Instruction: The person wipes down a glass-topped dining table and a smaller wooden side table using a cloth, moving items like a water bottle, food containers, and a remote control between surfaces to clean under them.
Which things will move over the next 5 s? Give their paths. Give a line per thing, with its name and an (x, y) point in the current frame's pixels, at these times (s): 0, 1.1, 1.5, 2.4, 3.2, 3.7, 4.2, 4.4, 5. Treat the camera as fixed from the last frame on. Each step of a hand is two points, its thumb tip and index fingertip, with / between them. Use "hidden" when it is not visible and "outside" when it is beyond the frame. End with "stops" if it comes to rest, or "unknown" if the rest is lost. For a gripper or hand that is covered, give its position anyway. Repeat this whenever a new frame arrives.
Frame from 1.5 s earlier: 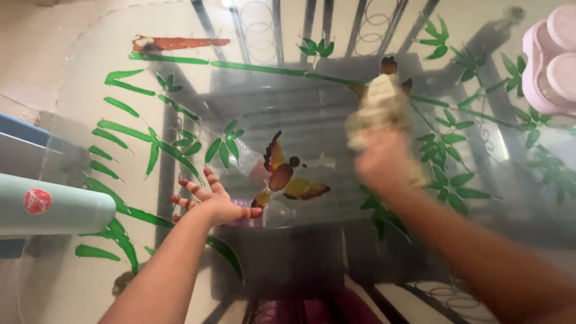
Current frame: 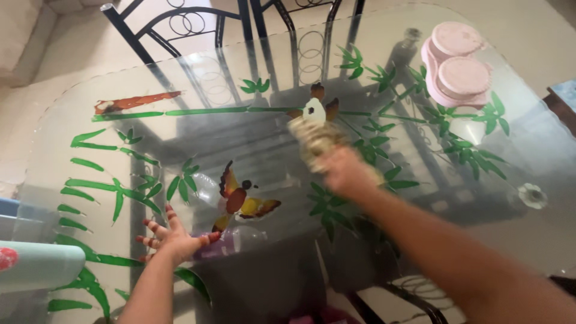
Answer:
olive-beige cleaning cloth: (322, 144) (370, 191) (432, 243) (329, 251) (337, 242) (172, 312) (382, 262) (323, 276) (406, 209)
left hand: (217, 233)/(165, 203) (236, 236)/(213, 213) (233, 252)/(222, 226) outside/(129, 308) outside/(139, 309) outside/(132, 300) outside/(127, 285) (159, 316)/(145, 275) (273, 296)/(244, 233)
right hand: (331, 175)/(320, 162) (381, 233)/(376, 213) (398, 248)/(397, 227) (321, 287)/(317, 254) (326, 281)/(327, 244) outside (343, 269)/(345, 243) (290, 306)/(287, 281) (420, 260)/(410, 238)

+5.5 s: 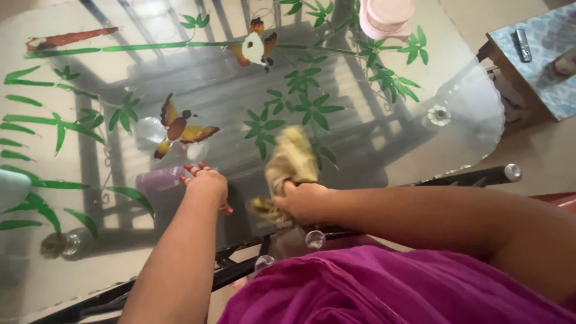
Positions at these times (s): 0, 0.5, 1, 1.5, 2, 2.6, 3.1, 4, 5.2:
olive-beige cleaning cloth: (290, 171) (421, 114) (295, 175) (452, 109) (305, 155) (426, 139) (350, 124) (369, 108) (458, 42)
pink twin-container tray set: (387, 16) (387, 16) (387, 16) (387, 16) (387, 16) (387, 16) (387, 16) (387, 16) outside
left hand: (228, 212)/(211, 168) (218, 216)/(203, 173) (215, 214)/(206, 173) (220, 199)/(203, 164) (287, 188)/(254, 143) (288, 186)/(257, 144) (288, 135)/(268, 115) (297, 146)/(275, 127) (359, 39)/(364, 37)
right hand: (302, 216)/(283, 199) (402, 142)/(391, 126) (323, 208)/(305, 192) (429, 150)/(423, 125) (334, 176)/(316, 166) (386, 152)/(378, 130) (365, 141)/(352, 132) (400, 134)/(389, 131) (447, 66)/(457, 46)

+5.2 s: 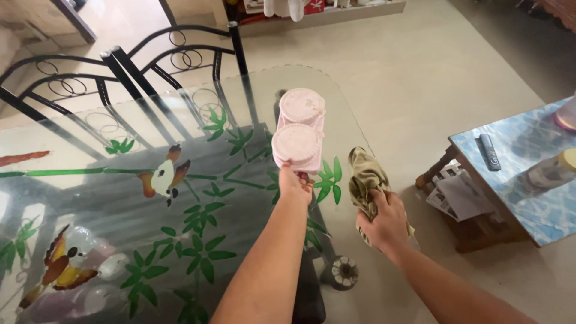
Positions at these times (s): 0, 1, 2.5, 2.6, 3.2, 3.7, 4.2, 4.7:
olive-beige cleaning cloth: (371, 187) (338, 217) (284, 238) (274, 242) (315, 227) (307, 294) (316, 210) (307, 153)
pink twin-container tray set: (300, 131) (172, 222) (85, 239) stops
left hand: (287, 161)/(295, 158) (110, 251)/(128, 247) (18, 252)/outside (51, 252)/(17, 238) (177, 264)/(164, 237) (202, 251)/(180, 230) (224, 240)/(187, 243) (207, 235)/(191, 239)
right hand: (361, 211)/(371, 191) (318, 223)/(335, 195) (265, 245)/(281, 212) (257, 263)/(266, 236) (316, 255)/(305, 244) (329, 319)/(313, 305) (312, 254)/(310, 234) (311, 169)/(296, 161)

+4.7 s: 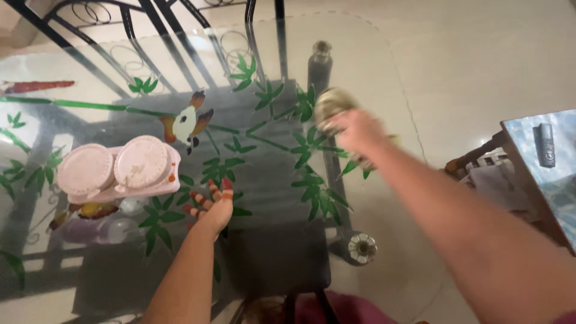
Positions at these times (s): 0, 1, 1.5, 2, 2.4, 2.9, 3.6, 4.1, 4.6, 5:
olive-beige cleaning cloth: (344, 119) (387, 191) (395, 266) (399, 117) (327, 144) (317, 63) (397, 58) (512, 99) outside outside
left hand: (229, 185)/(213, 186) (284, 235)/(243, 216) (303, 247)/(254, 220) (301, 238)/(256, 218) (298, 232)/(250, 211) (280, 249)/(238, 228) (294, 256)/(247, 232) (314, 182)/(287, 169) (397, 114)/(389, 103) (488, 92)/(466, 83)
right hand: (344, 138)/(329, 126) (383, 207)/(364, 196) (391, 261)/(373, 267) (376, 155)/(369, 137) (340, 167)/(328, 167) (315, 107)/(314, 107) (375, 72)/(370, 64) (497, 80)/(483, 89) outside outside

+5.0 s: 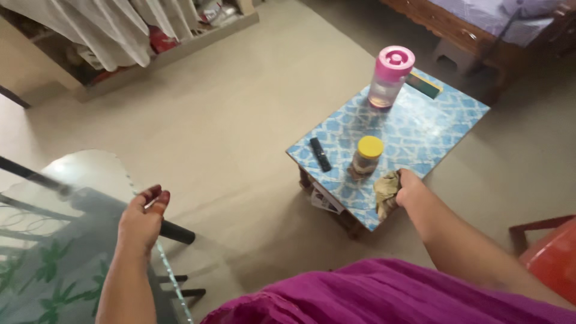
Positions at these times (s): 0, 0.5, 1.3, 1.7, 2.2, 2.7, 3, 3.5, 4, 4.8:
olive-beige cleaning cloth: (388, 193) (424, 163) (427, 159) stops
jar with yellow lid: (366, 157) (366, 157) (362, 111) (282, 107) (114, 230) outside outside outside outside outside
left hand: (166, 195)/(159, 190) (215, 149)/(205, 150) (209, 166)/(201, 166) (144, 227)/(148, 232) outside outside outside outside outside outside
right hand: (394, 170)/(385, 173) (399, 134)/(415, 136) (351, 122)/(366, 97) (284, 114)/(284, 81) (120, 225)/(105, 186) outside outside outside outside outside

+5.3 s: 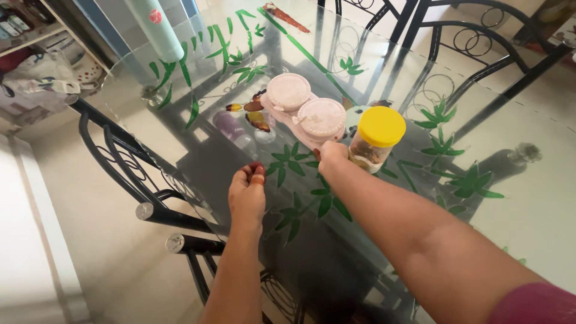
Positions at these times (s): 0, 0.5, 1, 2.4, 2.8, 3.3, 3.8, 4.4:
pink twin-container tray set: (304, 109) (300, 132) (300, 132) (300, 132) hidden hidden hidden hidden
jar with yellow lid: (375, 140) (375, 140) (363, 146) (373, 236) hidden hidden hidden hidden
left hand: (260, 169)/(260, 165) (262, 169)/(263, 167) (261, 168)/(261, 167) (534, 241)/(535, 231) outside outside outside outside
right hand: (323, 141)/(323, 140) (354, 134)/(358, 98) (343, 141)/(371, 105) outside outside outside outside outside

